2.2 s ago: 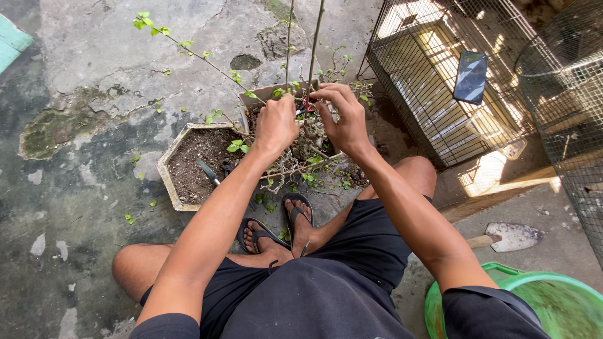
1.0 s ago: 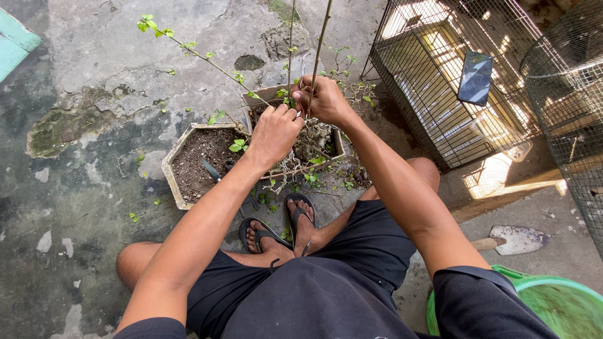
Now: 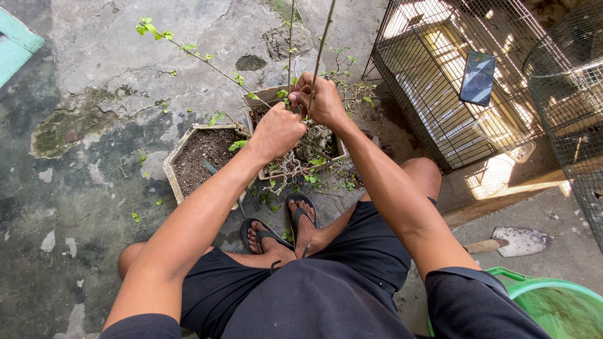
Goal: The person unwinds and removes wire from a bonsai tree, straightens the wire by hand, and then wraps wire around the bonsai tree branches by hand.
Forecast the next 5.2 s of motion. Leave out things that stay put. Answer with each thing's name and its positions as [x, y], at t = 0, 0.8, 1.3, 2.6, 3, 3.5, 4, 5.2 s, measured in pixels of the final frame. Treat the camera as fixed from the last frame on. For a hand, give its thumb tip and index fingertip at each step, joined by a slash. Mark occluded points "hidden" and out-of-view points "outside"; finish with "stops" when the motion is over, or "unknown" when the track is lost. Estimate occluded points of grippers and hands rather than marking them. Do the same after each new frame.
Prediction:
thin bonsai wire: [303, 109] [305, 110] [307, 110] [309, 112] [311, 120] [310, 121] [310, 123] [314, 127]
left hand: [295, 128]/[289, 135] [291, 132]/[287, 134] [295, 132]/[289, 135] [291, 121]/[299, 117] [297, 130]/[295, 134] [296, 131]/[293, 131] [291, 129]/[291, 129] [296, 131]/[294, 135]
right hand: [291, 94]/[298, 94] [290, 94]/[302, 94] [302, 92]/[309, 92] [323, 112]/[317, 115] [330, 120]/[318, 121] [324, 129]/[318, 125] [319, 128]/[315, 127] [319, 134]/[316, 132]

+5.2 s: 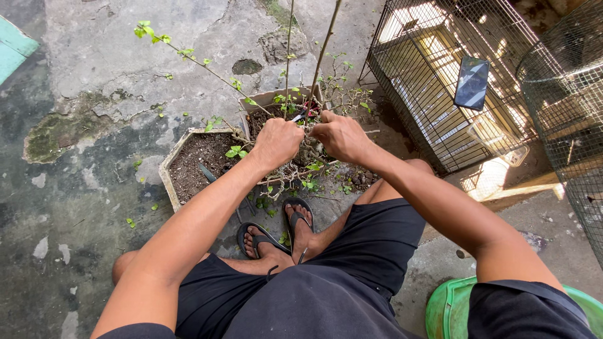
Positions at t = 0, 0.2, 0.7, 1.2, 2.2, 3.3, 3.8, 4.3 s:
right hand: [315, 138]/[313, 136] [319, 141]/[314, 140] [323, 137]/[309, 131] [317, 142]/[313, 136] [324, 127]/[316, 132] [319, 130]/[312, 128] [325, 131]/[315, 133] [325, 131]/[311, 129]

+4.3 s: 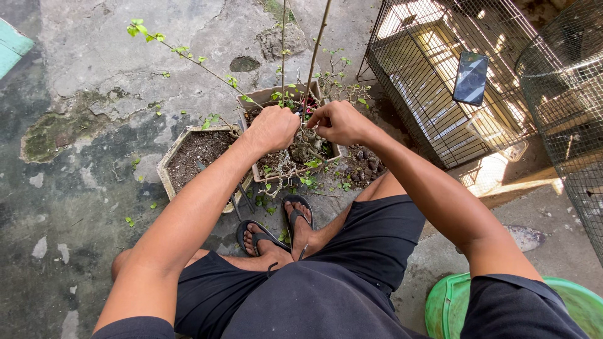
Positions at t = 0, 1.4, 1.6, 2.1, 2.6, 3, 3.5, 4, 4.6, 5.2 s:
thin bonsai wire: [305, 123] [307, 106] [304, 108] [305, 117] [304, 120] [301, 122] [303, 120] [304, 121] [302, 125] [300, 124]
left hand: [288, 132]/[284, 129] [288, 108]/[290, 111] [281, 115]/[293, 114] [281, 125]/[285, 116] [282, 127]/[286, 119] [289, 136]/[291, 125] [288, 137]/[288, 137] [287, 140]/[286, 139] [285, 136]/[284, 139] [284, 135]/[282, 137]
right hand: [325, 128]/[311, 125] [322, 105]/[312, 104] [320, 102]/[312, 110] [315, 109]/[314, 113] [308, 119]/[309, 118] [314, 126]/[308, 122] [309, 126]/[311, 126] [312, 121]/[313, 123] [311, 129]/[309, 128] [308, 127]/[309, 126]

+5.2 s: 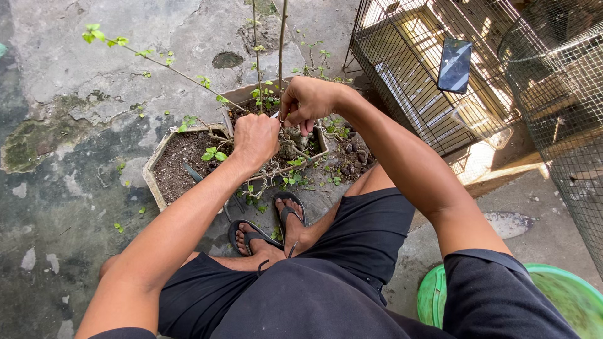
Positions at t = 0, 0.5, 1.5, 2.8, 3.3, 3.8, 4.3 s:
thin bonsai wire: [282, 121] [283, 110] [290, 133] [304, 129] [301, 132] [290, 129] [290, 131]
left hand: [267, 133]/[264, 135] [268, 131]/[267, 136] [266, 131]/[265, 137] [282, 130]/[284, 136] [280, 132]/[277, 138] [283, 129]/[278, 137] [275, 134]/[274, 134]
right hand: [289, 125]/[290, 123] [293, 105]/[285, 106] [313, 147]/[299, 146] [311, 162]/[310, 160] [311, 164]/[311, 167] [283, 140]/[288, 145] [297, 126]/[289, 132]

